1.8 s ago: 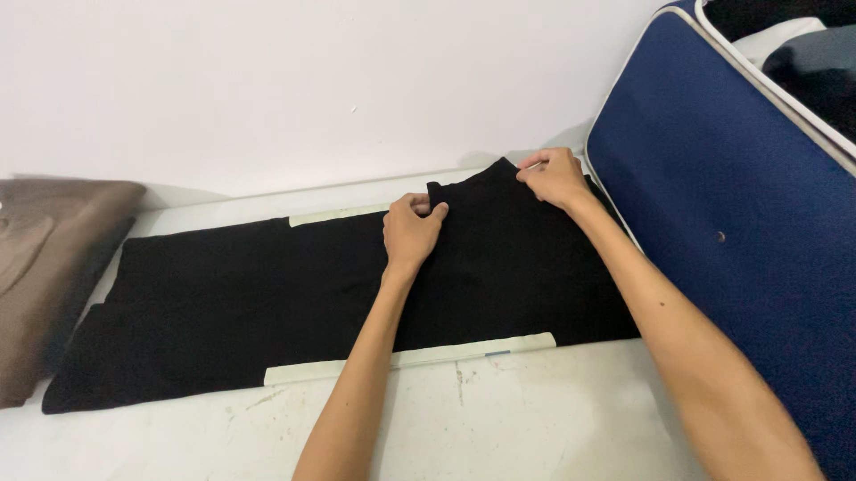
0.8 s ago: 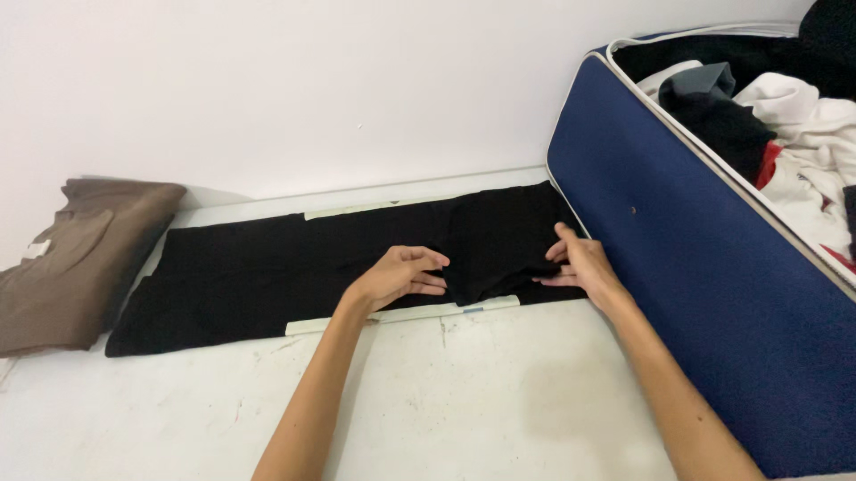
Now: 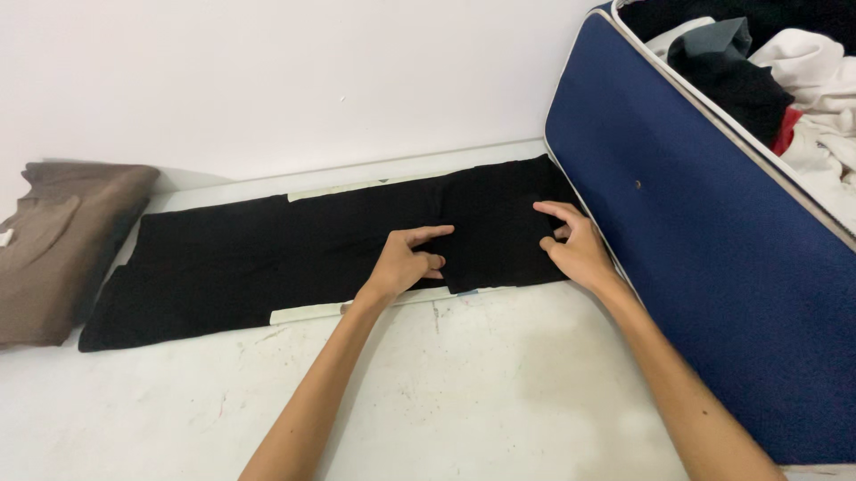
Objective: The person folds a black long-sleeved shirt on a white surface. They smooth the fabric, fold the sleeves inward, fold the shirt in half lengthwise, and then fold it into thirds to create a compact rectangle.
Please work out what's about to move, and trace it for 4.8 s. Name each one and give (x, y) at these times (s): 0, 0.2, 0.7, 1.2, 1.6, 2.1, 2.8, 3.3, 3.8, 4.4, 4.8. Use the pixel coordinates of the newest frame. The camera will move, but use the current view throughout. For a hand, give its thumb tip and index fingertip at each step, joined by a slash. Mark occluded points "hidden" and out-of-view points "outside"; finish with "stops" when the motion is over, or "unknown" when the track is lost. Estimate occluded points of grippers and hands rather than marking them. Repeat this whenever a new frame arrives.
left hand: (441, 264)/(450, 226) (442, 265)/(448, 220) (449, 269)/(446, 222) (467, 284)/(450, 219) (448, 253)/(432, 215) (447, 258)/(434, 213) (437, 231)/(424, 224) (440, 229)/(428, 218) (416, 234)/(408, 231) (364, 229)/(336, 244) (359, 216)/(344, 230)
right hand: (542, 245)/(532, 204) (552, 241)/(535, 202) (553, 237)/(540, 201) (552, 247)/(543, 204) (557, 247)/(544, 208) (553, 238)/(540, 214) (546, 229)/(551, 208) (555, 223)/(545, 220) (557, 221)/(550, 215) (551, 214)/(561, 205) (550, 217)/(557, 204)

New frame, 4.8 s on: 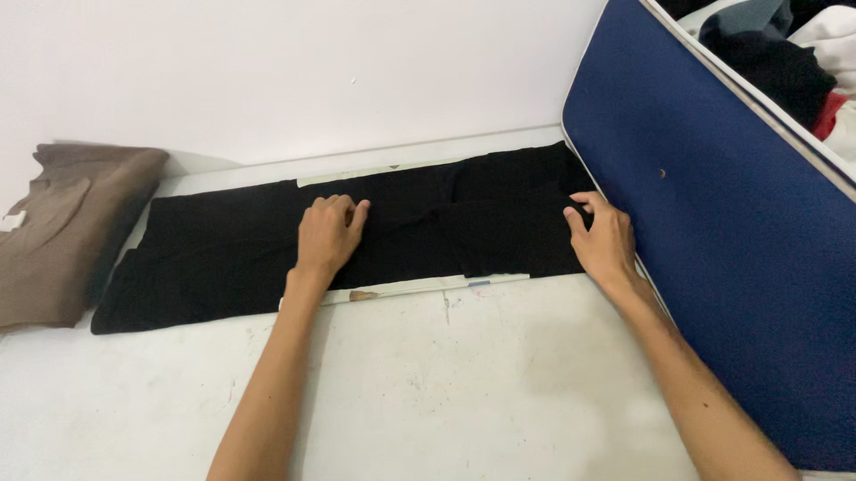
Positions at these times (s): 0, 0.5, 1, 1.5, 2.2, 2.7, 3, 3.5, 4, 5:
left hand: (372, 204)/(357, 219) (444, 212)/(437, 215) (449, 210)/(450, 204) (449, 218)/(463, 206) (460, 232)/(437, 212) (448, 232)/(451, 214) (461, 232)/(465, 205) (452, 241)/(455, 198) (464, 258)/(464, 207) (486, 259)/(481, 217)
right hand: (568, 210)/(576, 196) (572, 215)/(561, 203) (575, 219)/(562, 203) (573, 223)/(564, 197) (561, 221)/(570, 199) (574, 211)/(570, 195) (563, 215)/(557, 200) (569, 232)/(561, 190) (578, 219)/(564, 186) (533, 232)/(541, 204)

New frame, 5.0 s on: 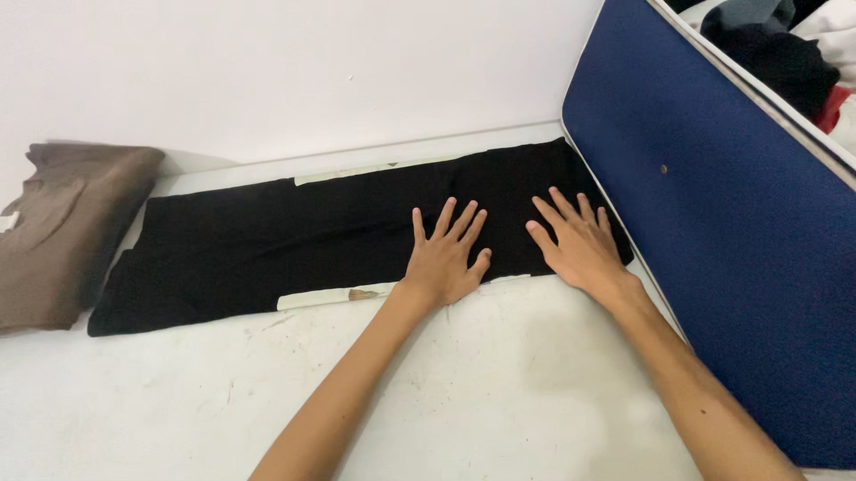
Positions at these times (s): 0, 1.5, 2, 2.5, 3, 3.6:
left hand: (485, 255)/(479, 213) (155, 251)/(154, 252) (158, 236)/(151, 247) (206, 237)/(204, 236) (273, 234)/(270, 237) (277, 227)/(267, 241)
right hand: (532, 227)/(540, 198) (445, 246)/(440, 236) (363, 226)/(383, 231) (362, 219)/(373, 221) (363, 229)/(369, 230) (359, 226)/(366, 227)

